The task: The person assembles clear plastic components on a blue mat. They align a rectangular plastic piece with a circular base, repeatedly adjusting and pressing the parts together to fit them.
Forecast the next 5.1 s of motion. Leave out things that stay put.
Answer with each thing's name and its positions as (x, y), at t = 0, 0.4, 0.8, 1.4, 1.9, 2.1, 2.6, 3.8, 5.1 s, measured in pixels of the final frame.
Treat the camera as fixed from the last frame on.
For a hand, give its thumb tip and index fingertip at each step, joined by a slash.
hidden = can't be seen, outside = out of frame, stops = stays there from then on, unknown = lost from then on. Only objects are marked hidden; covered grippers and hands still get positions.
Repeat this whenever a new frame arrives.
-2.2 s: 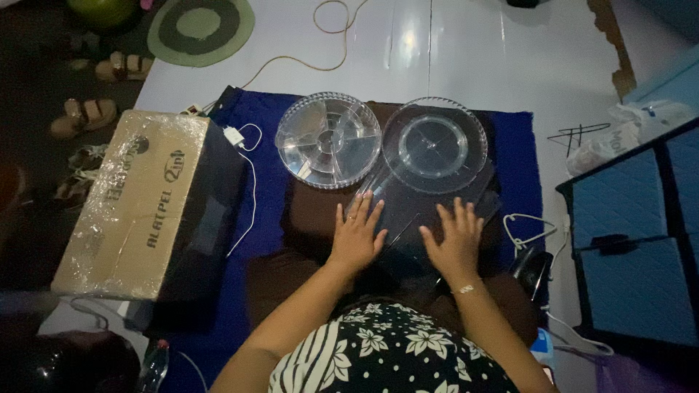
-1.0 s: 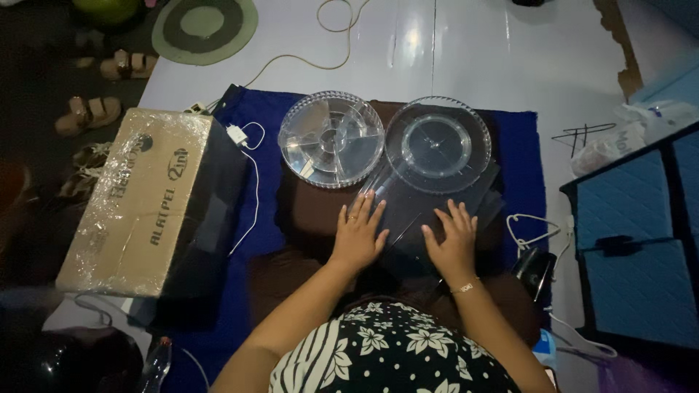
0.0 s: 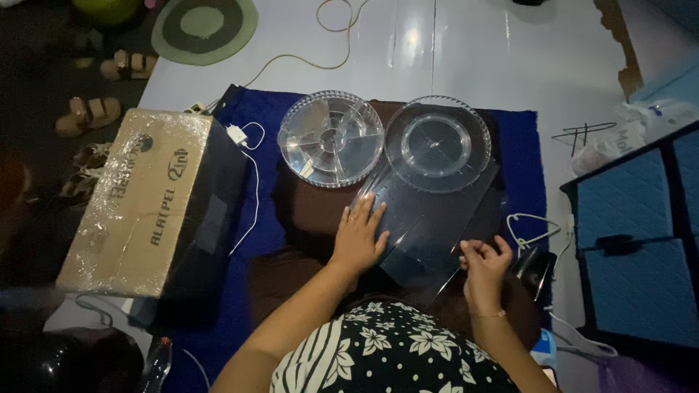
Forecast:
clear slotted rectangular panel: (428, 216) (430, 204) (425, 197) (411, 197) (397, 190) (394, 190) (388, 184) (411, 189) (341, 166)
clear rectangular panel: (431, 218) (436, 209) (430, 201) (419, 202) (415, 200) (414, 200) (470, 184) (422, 191) (336, 168)
left hand: (386, 233)/(382, 203) (380, 231)/(367, 197) (360, 216)/(344, 181) (345, 217)/(353, 210) (330, 209)/(336, 205) (329, 210)/(338, 207) (322, 207)/(330, 202) (335, 210)/(345, 207) (296, 210)/(299, 201)
right hand: (464, 245)/(494, 237) (456, 234)/(458, 220) (460, 221)/(459, 206) (467, 212)/(452, 206) (456, 242)/(464, 247) (447, 246)/(462, 241) (506, 238)/(500, 234) (451, 228)/(456, 225) (426, 217)/(426, 203)

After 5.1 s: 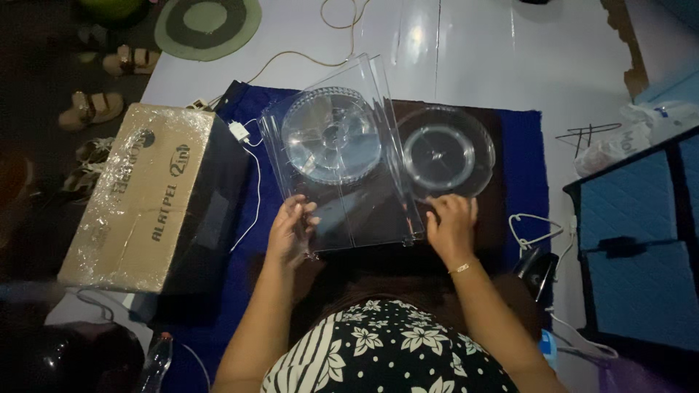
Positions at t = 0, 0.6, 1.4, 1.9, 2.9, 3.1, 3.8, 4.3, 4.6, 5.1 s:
clear round tray with compartments: (333, 135) (333, 135) (333, 135) (333, 136) (342, 119) stops
clear round base plate: (441, 153) (436, 190) (427, 189) (427, 189) (427, 189) (427, 189) (390, 209) stops
clear slotted rectangular panel: (344, 164) (346, 167) (396, 184) (443, 179) (502, 183) (502, 183) (510, 169) (498, 156) (480, 159) (482, 157)
clear rectangular panel: (339, 166) (341, 170) (400, 186) (448, 182) (508, 185) (508, 185) (514, 170) (501, 157) (483, 160) (486, 158)
left hand: (298, 207)/(301, 198) (305, 208)/(308, 200) (338, 212)/(341, 205) (329, 204)/(319, 178) (351, 192)/(342, 158) (391, 236)/(396, 207) (353, 255)/(346, 226) (351, 257)/(339, 233) (357, 254)/(345, 229) (332, 187)/(322, 161)
right hand: (429, 216)/(428, 202) (415, 226)/(415, 231) (434, 229)/(431, 210) (477, 226)/(475, 215) (523, 231)/(523, 224) (520, 229)/(519, 223) (565, 202)/(574, 174) (542, 187)/(555, 167) (525, 181)/(534, 162) (449, 205)/(464, 193)

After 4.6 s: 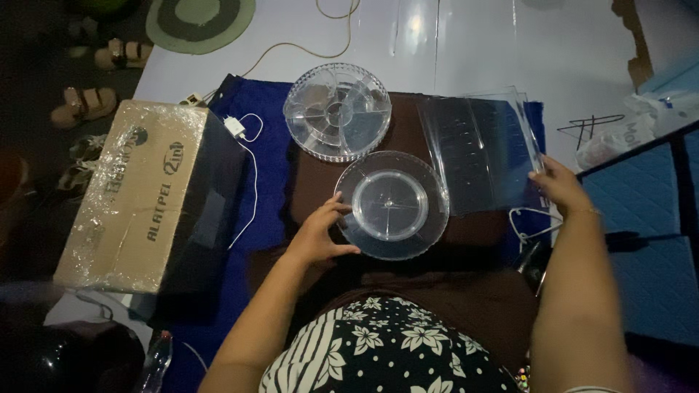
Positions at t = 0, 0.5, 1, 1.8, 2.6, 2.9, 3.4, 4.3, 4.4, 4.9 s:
clear round base plate: (391, 205) (392, 206) (394, 210) (409, 190) (410, 190) (410, 189) (409, 191) stops
clear slotted rectangular panel: (483, 153) (484, 152) (484, 152) (484, 152) (484, 152) (487, 149) (501, 142) (497, 142) (499, 147) (507, 178)
clear rectangular panel: (486, 154) (489, 153) (489, 153) (489, 153) (489, 153) (490, 151) (503, 143) (497, 142) stops
left hand: (356, 253)/(343, 228) (330, 185)/(318, 158) (327, 159)/(326, 152) (335, 165)/(328, 147) (382, 244)/(382, 210) (380, 241)/(380, 208) (376, 238)/(368, 216) (376, 242)/(362, 216) (376, 242)/(363, 214) (375, 237)/(366, 211)
right hand: (529, 175)/(538, 155) (449, 201)/(465, 189) (452, 202)/(449, 185) (465, 191)/(468, 177) (513, 190)/(566, 180) (524, 188)/(553, 181) (547, 172)/(578, 154) (557, 169)/(571, 157) (561, 172)/(576, 161) (571, 208)/(578, 217)

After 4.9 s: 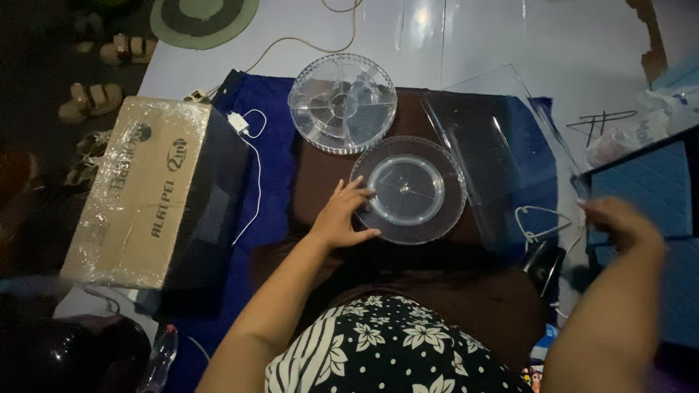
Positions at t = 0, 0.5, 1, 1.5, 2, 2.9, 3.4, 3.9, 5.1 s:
clear slotted rectangular panel: (513, 175) (527, 203) (502, 143) (494, 121) (497, 127) (472, 132) (469, 134) (479, 134) (466, 133)
left hand: (377, 235)/(368, 208) (381, 238)/(373, 204) (388, 235)/(381, 188) (388, 234)/(381, 191) (388, 233)/(381, 191) (388, 235)/(385, 193) (388, 235)/(380, 195) (386, 233)/(367, 211) (387, 231)/(373, 203)
right hand: (579, 205)/(587, 214) (619, 238)/(610, 239) (532, 191)/(521, 190) (477, 180)/(472, 179) (456, 197)/(460, 184) (440, 205)/(437, 197) (438, 207)/(434, 202) (434, 219)/(439, 206) (432, 218)/(436, 214)

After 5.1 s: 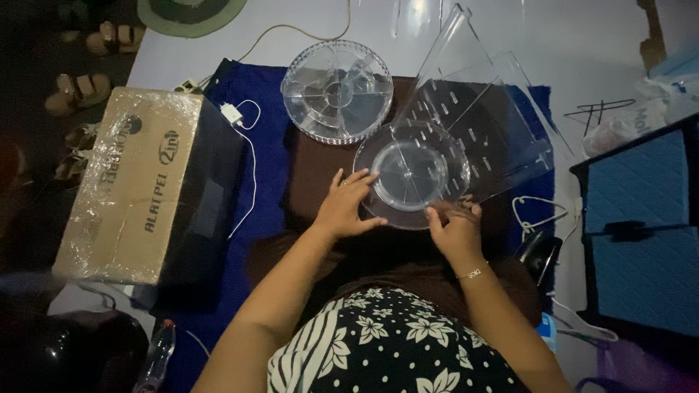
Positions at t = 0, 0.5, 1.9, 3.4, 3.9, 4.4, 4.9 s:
clear slotted rectangular panel: (464, 123) (448, 137) (444, 133) (444, 129) (482, 121) (483, 121) (478, 127)
left hand: (383, 224)/(369, 196) (390, 134)/(390, 97) (404, 184)/(389, 148) (409, 236)/(406, 198) (406, 234)/(405, 198) (407, 234)/(405, 196) (407, 232)/(413, 221)
right hand: (429, 211)/(432, 206) (440, 213)/(448, 213) (436, 207)/(438, 204) (434, 213)/(435, 206) (437, 212)/(438, 205) (436, 218)/(444, 197) (425, 222)/(430, 213)

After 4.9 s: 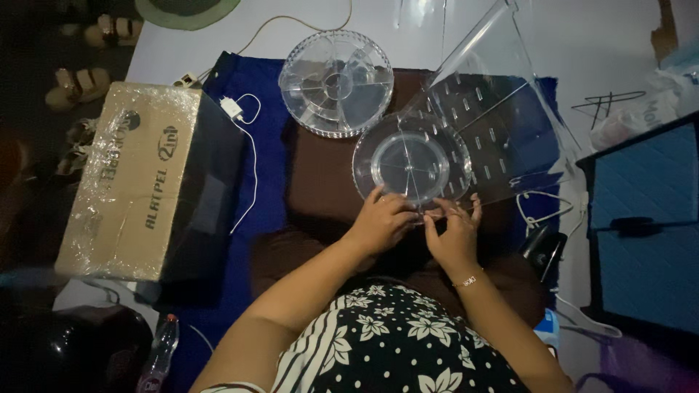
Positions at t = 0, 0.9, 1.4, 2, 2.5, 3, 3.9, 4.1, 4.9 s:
clear slotted rectangular panel: (483, 120) (438, 127) (419, 126) (426, 126) (428, 130) (435, 133) (422, 123) stops
clear rectangular panel: (505, 115) (505, 115) (505, 115) (505, 115) (505, 115) (505, 115) (533, 162) (542, 183) (604, 101)
left hand: (409, 228)/(415, 216) (407, 231)/(411, 205) (411, 224)/(410, 172) (400, 226)/(404, 177) (382, 211)/(388, 175) (371, 201)/(381, 177) (368, 192)/(379, 171) stops
right hand: (427, 218)/(433, 208) (417, 206)/(416, 198) (411, 213)/(417, 202) (393, 225)/(396, 213) (398, 220)/(402, 195) (535, 138)/(577, 116) (551, 194)/(551, 199) (588, 209)/(586, 200) (610, 160)/(626, 146)

